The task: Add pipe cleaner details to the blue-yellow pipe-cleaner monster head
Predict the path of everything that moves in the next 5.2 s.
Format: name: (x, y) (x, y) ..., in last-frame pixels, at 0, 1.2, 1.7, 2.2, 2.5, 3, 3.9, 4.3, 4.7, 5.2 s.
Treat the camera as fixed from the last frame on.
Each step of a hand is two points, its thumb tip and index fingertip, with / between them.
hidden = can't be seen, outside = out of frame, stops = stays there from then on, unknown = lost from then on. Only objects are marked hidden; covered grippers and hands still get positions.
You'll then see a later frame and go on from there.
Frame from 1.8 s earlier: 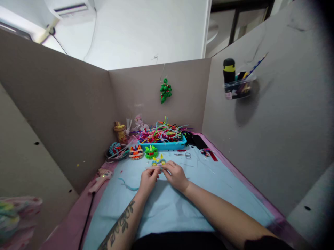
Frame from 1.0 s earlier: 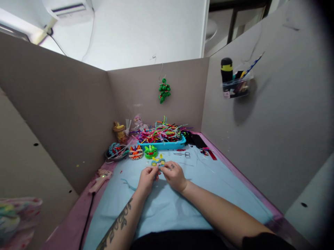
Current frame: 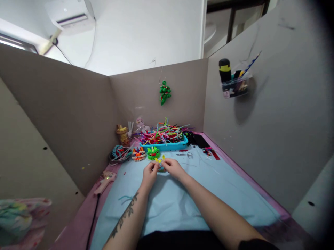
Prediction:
light blue pipe cleaner: (130, 198) (141, 181) (141, 182) (140, 183) (140, 184) (139, 186) (162, 166) stops

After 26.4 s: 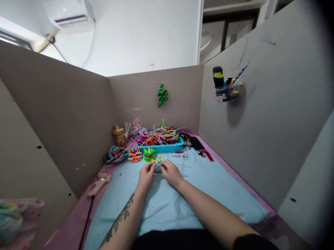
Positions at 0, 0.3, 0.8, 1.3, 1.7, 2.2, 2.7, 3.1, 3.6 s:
light blue pipe cleaner: (158, 164) (159, 165) (157, 165) (154, 164) (154, 164) (154, 163) (150, 164) (144, 163) (157, 163)
left hand: (156, 165)/(156, 164) (157, 166)/(157, 167) (156, 165)/(156, 165) (149, 163)/(150, 162) (149, 163)/(149, 163) (158, 167)/(157, 161) (147, 161)/(147, 161) (148, 162)/(147, 160) (159, 169)/(156, 163)
right hand: (161, 167)/(159, 167) (163, 166)/(161, 167) (163, 168)/(160, 167) (162, 167)/(160, 167) (161, 167)/(160, 168) (162, 166)/(160, 169) (158, 168)/(156, 170) (178, 159)/(177, 158) (162, 165)/(161, 164)

